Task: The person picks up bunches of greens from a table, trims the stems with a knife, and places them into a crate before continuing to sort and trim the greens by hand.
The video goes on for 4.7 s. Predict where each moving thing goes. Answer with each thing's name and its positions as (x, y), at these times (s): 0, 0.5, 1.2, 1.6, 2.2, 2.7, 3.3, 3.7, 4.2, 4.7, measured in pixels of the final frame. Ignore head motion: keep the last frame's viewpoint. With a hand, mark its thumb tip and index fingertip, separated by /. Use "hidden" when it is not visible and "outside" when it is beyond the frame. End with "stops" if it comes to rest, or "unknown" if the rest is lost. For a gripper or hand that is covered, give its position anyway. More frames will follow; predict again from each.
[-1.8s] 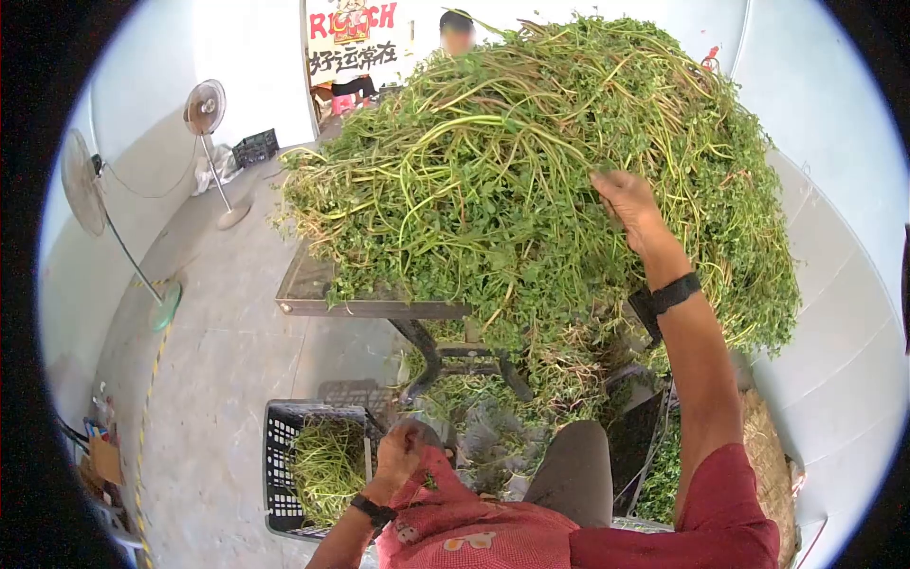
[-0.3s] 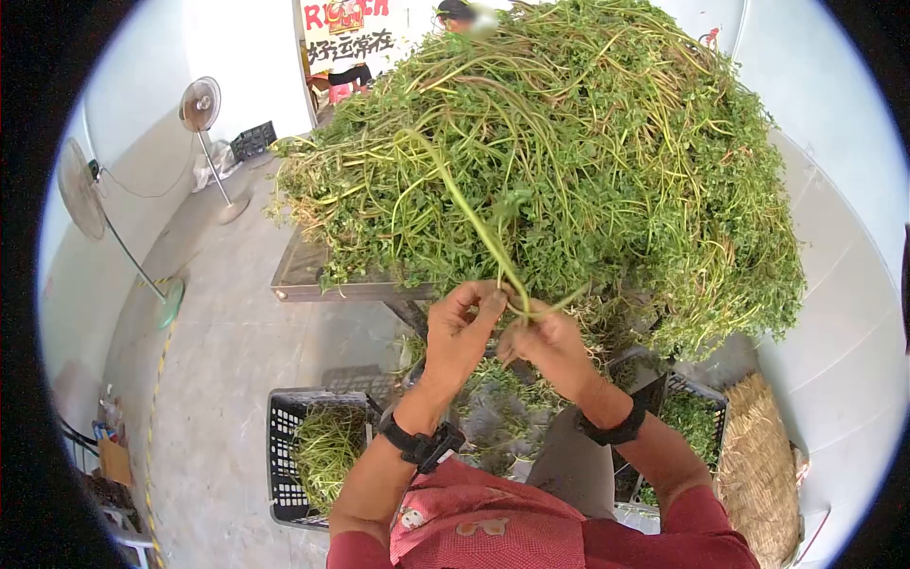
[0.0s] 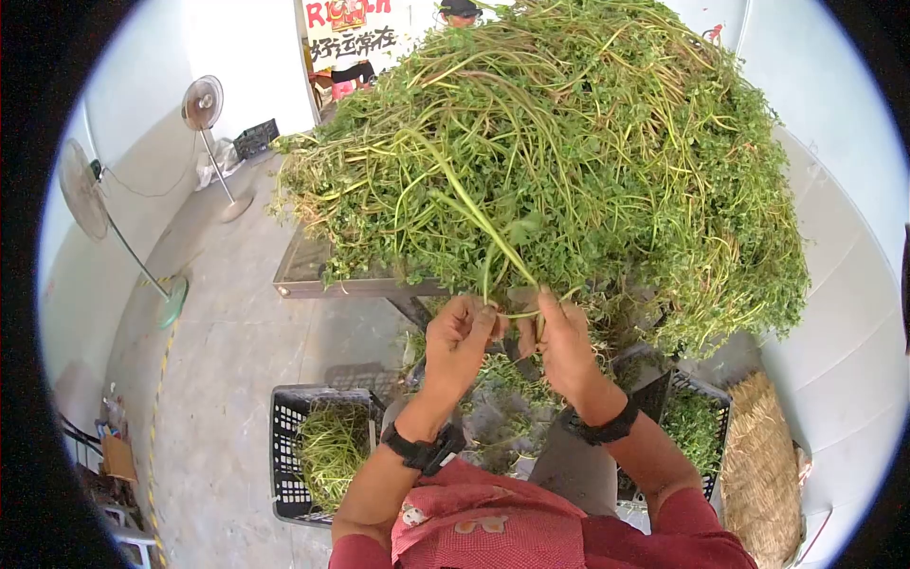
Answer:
branching green stalk: (505, 249) (480, 295) (413, 353) hidden hidden hidden hidden hidden hidden (514, 400)
short thin stem piece: hidden hidden hidden (422, 413) (410, 410) (392, 418) (400, 419) (374, 450) (379, 473) hidden
small knife: hidden hidden (510, 362) (533, 406) (520, 405) (495, 406) (514, 404) hidden hidden hidden
left hand: (491, 311)/(493, 318) (510, 403)/(507, 399) (494, 414)/(491, 416) (420, 427)/(421, 435) (411, 425)/(419, 438) (390, 433)/(400, 447) (398, 433)/(409, 445) (375, 467)/(396, 479) (380, 490)/(402, 499) (461, 457)/(477, 463)
right hand: (549, 287)/(512, 301) (537, 312)/(520, 337) (518, 361)/(519, 379) (539, 402)/(539, 412) (526, 402)/(523, 407) (502, 406)/(505, 414) (518, 399)/(513, 405) (491, 415)/(487, 401) (483, 408)/(490, 402) (513, 385)/(514, 368)

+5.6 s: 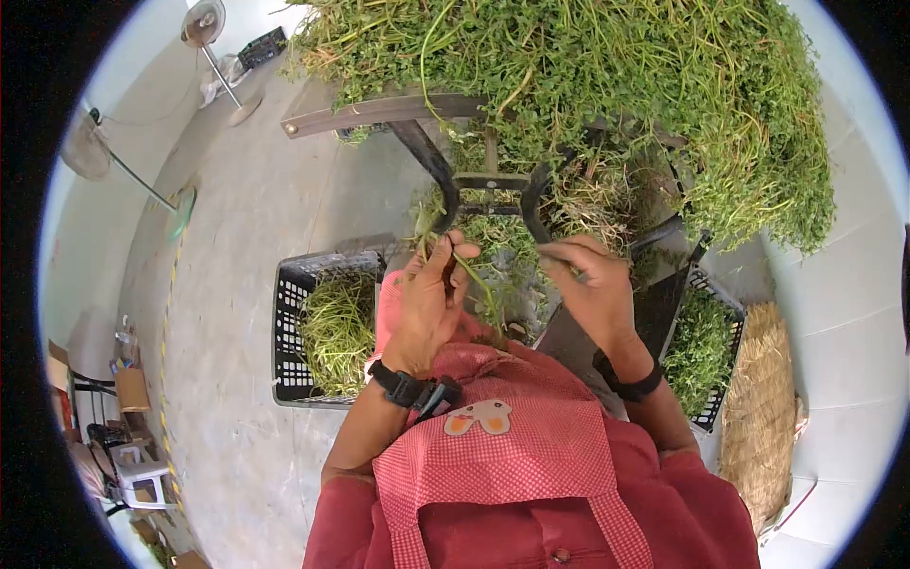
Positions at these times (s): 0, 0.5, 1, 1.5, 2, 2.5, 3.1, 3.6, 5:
branching green stalk: (466, 267) (473, 252) (525, 215) (565, 260) (568, 219) (537, 195) (440, 239) (475, 245) (425, 310)
left hand: (442, 238)/(455, 238) (454, 240)/(469, 227) (512, 288)/(521, 296) (521, 325)/(517, 327) (485, 324)/(490, 313) (416, 275)/(439, 291) (462, 276)/(457, 282) (471, 269)/(482, 295) (355, 230)/(366, 277)
right hand: (543, 260)/(543, 242) (505, 306)/(498, 300) (514, 282)/(519, 282) (592, 225)/(578, 230) (589, 207)/(584, 217) (540, 234)/(541, 234) (466, 311)/(473, 281) (477, 235)/(474, 230) (476, 316)/(463, 277)

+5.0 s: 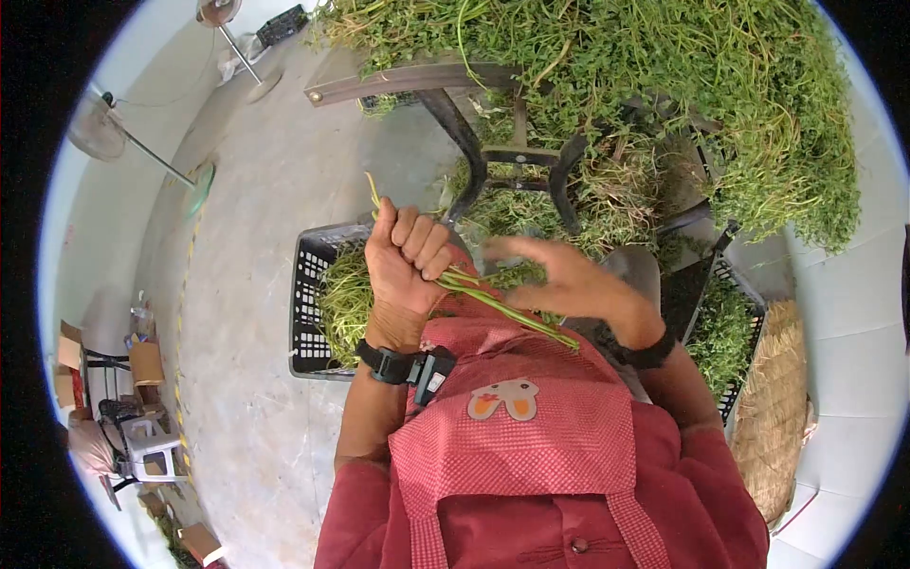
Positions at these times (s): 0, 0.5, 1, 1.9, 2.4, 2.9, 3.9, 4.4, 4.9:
branching green stalk: (455, 280) (465, 272) (444, 277) (467, 282) (464, 292) (454, 271) (467, 281) (486, 293) (440, 286)
small knife: hidden hidden hidden hidden (493, 274) (499, 281) (522, 271) stops
left hand: (384, 195)/(394, 244) (419, 207)/(439, 229) (373, 210)/(386, 241) (399, 211)/(419, 249) (412, 218)/(426, 254) (421, 223)/(442, 258) (395, 213)/(409, 246) (442, 221)/(461, 258) (376, 222)/(384, 260)
right hand: (508, 289)/(495, 248) (484, 282)/(486, 277) (556, 240)/(555, 229) (555, 248)/(556, 249) (504, 289)/(501, 269) (508, 312)/(514, 300) (532, 277)/(529, 282) (513, 296)/(521, 281) (740, 265)/(741, 273)

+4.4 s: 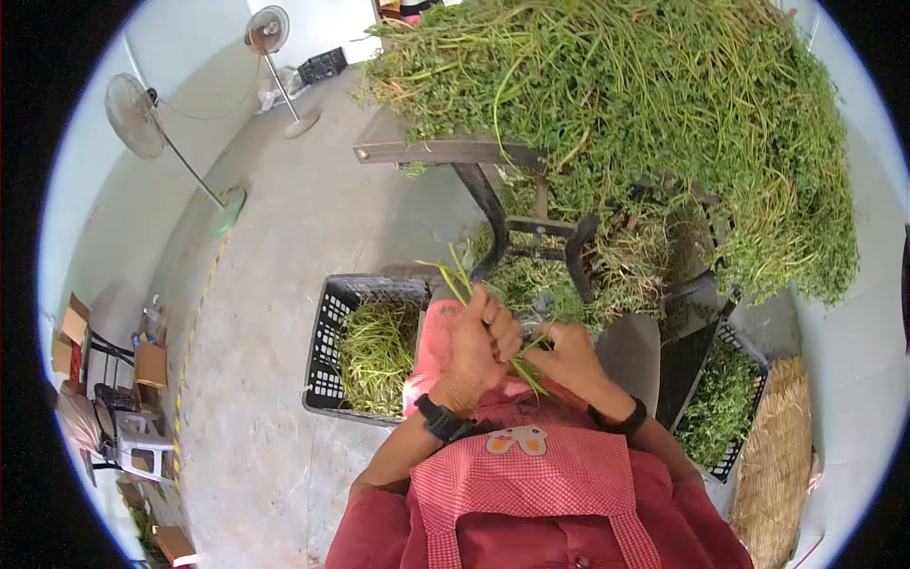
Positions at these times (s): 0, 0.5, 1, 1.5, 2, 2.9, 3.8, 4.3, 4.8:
branching green stalk: (505, 349) (465, 340) (471, 342) (484, 348) (490, 345) (509, 347) (487, 331) (494, 338) (473, 325)
left hand: (473, 284)/(486, 317) (415, 279)/(420, 312) (419, 278)/(430, 311) (432, 281)/(440, 315) (433, 279)/(443, 314) (460, 274)/(464, 309) (434, 278)/(442, 301) (440, 282)/(453, 308) (412, 277)/(426, 301)
right hand: (528, 353)/(536, 341) (738, 326)/(740, 334) (728, 335)/(727, 334) (546, 332)/(539, 309) (545, 353)/(546, 346) (546, 346)/(534, 334) (523, 367)/(514, 356) (540, 330)/(541, 328) (545, 337)/(546, 340)

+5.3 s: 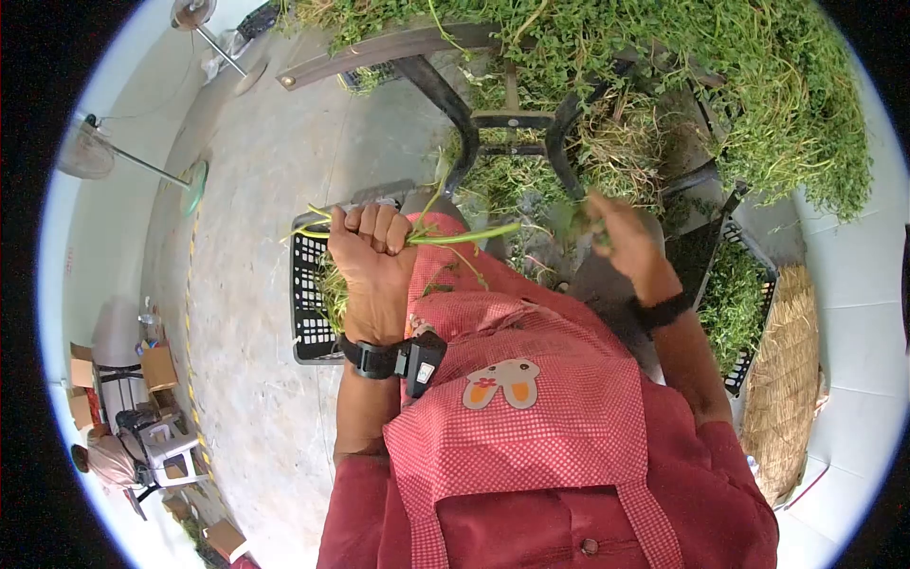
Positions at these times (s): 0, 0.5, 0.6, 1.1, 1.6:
branching green stalk: (418, 239) (428, 242) (431, 246) (390, 262) (317, 270)
left hand: (331, 202)/(350, 230) (342, 203)/(361, 231) (343, 202)/(364, 232) (323, 191)/(337, 233) (267, 249)/(284, 258)
right hand: (594, 191)/(589, 205) (494, 286)/(487, 289) (497, 269)/(495, 272) (506, 232)/(505, 237) (465, 275)/(466, 256)

